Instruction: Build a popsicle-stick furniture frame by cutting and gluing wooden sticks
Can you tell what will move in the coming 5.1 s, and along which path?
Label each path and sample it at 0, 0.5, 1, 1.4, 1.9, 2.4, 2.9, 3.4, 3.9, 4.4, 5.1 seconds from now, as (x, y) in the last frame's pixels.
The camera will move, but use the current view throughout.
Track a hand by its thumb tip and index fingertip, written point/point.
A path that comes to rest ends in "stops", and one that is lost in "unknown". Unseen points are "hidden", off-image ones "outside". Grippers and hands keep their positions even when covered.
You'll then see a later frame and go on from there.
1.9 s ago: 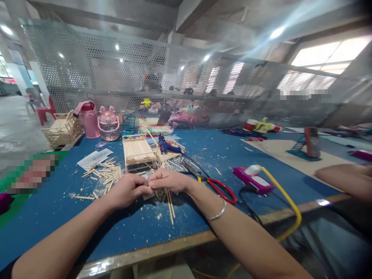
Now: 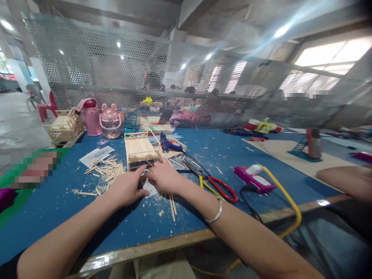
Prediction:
left hand: (147, 193)/(146, 166) (145, 193)/(143, 176) (145, 192)/(143, 180) (146, 193)/(143, 180) (146, 193)/(145, 170) (146, 192)/(145, 165) stops

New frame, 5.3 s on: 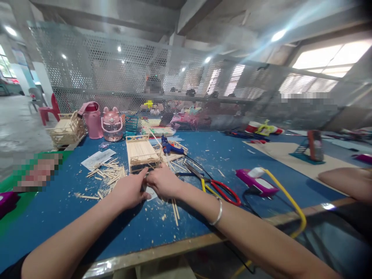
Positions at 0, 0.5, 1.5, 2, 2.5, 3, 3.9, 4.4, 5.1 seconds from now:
left hand: (147, 194)/(147, 167) (147, 194)/(146, 166) (153, 168)/(147, 180) (151, 167)/(149, 175) (151, 169)/(149, 178) (147, 192)/(148, 172) (145, 193)/(146, 174) (145, 193)/(146, 166) (145, 193)/(146, 166)
right hand: (148, 182)/(149, 185) (148, 182)/(150, 185) (149, 174)/(148, 167) (155, 167)/(149, 165) (149, 172)/(147, 173) (154, 184)/(155, 186) (153, 187)/(154, 189) stops

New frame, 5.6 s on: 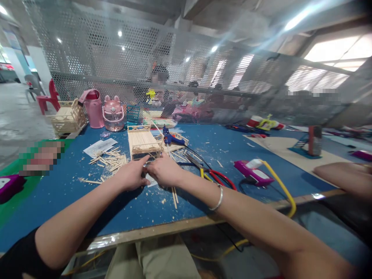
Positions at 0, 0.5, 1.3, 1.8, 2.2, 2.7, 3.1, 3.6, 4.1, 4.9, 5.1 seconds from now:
short wooden stick: hidden hidden (151, 165) (150, 163) (152, 157) (152, 145) (152, 145) (153, 144) (158, 144) hidden hidden
left hand: (148, 182)/(149, 156) (147, 183)/(151, 157) (154, 170)/(156, 163) (151, 161)/(152, 167) (151, 157)/(148, 159) (153, 148)/(153, 130) (155, 148)/(153, 135) (155, 145)/(153, 134) (157, 141)/(156, 141) (155, 172)/(152, 183) (157, 178)/(154, 188)
right hand: (154, 174)/(153, 177) (154, 175)/(154, 177) (152, 163)/(150, 165) (151, 164)/(150, 165) (154, 156)/(154, 158) (154, 147)/(153, 150) (154, 146)/(154, 149) (154, 146)/(154, 149) (159, 146)/(157, 148) (173, 142)/(170, 138) unknown

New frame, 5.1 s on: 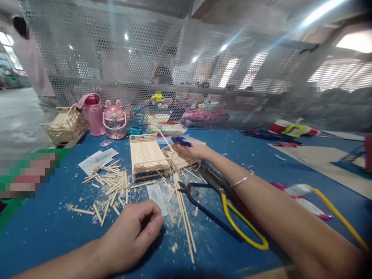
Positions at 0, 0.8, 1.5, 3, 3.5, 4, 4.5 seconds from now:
blue hot glue gun: (182, 144) (209, 129) (191, 171) (193, 167) (208, 163) (207, 183) (206, 181)
wooden stick furniture frame: (149, 156) (149, 156) (149, 156) (149, 156) (148, 156) (151, 165) (151, 165)
left hand: (162, 217)/(157, 231) (158, 218)/(157, 222) (159, 215)/(158, 213) (121, 167)/(127, 165) (137, 161)/(129, 172) (141, 167)/(130, 183) (142, 167)/(132, 182)

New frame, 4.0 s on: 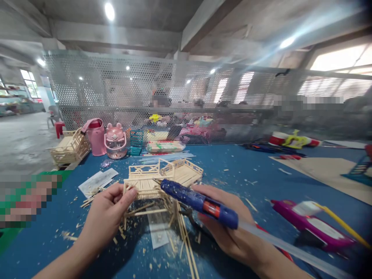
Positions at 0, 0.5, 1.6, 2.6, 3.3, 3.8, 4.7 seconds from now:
blue hot glue gun: (199, 203) (198, 201) (197, 199) (192, 160) (174, 167) stops
wooden stick furniture frame: (148, 185) (147, 185) (147, 186) (148, 181) (152, 188) (152, 188) (155, 189)
left hand: (137, 188)/(127, 206) (138, 188)/(128, 204) (137, 187)/(132, 199) (133, 184)/(132, 194) (116, 187)/(121, 169) (162, 231)/(152, 189) (145, 191)/(145, 194)
right hand: (201, 211)/(191, 190) (198, 207)/(189, 194) (197, 206)/(188, 194) (192, 166)/(189, 161) (194, 165)/(186, 158) (163, 234)/(160, 232) (170, 199)/(166, 198)

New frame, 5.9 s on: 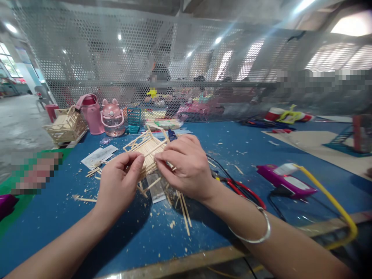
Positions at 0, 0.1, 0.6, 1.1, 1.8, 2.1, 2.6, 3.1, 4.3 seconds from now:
wooden stick furniture frame: (149, 156) (149, 156) (149, 156) (150, 154) (149, 157) (149, 159) (157, 162) stops
left hand: (143, 158)/(144, 160) (143, 157)/(144, 159) (143, 157)/(144, 159) (141, 153)/(141, 157) (150, 172)/(136, 147) (145, 169)/(135, 147) (150, 173)/(146, 164) (149, 174)/(142, 155) (151, 174)/(142, 153)
right hand: (157, 158)/(158, 163) (157, 156)/(156, 162) (159, 156)/(157, 159) (166, 156)/(169, 139) (158, 165)/(156, 156) (156, 166)/(157, 159) (164, 168)/(159, 158) (161, 171)/(157, 159) (159, 172)/(158, 161)

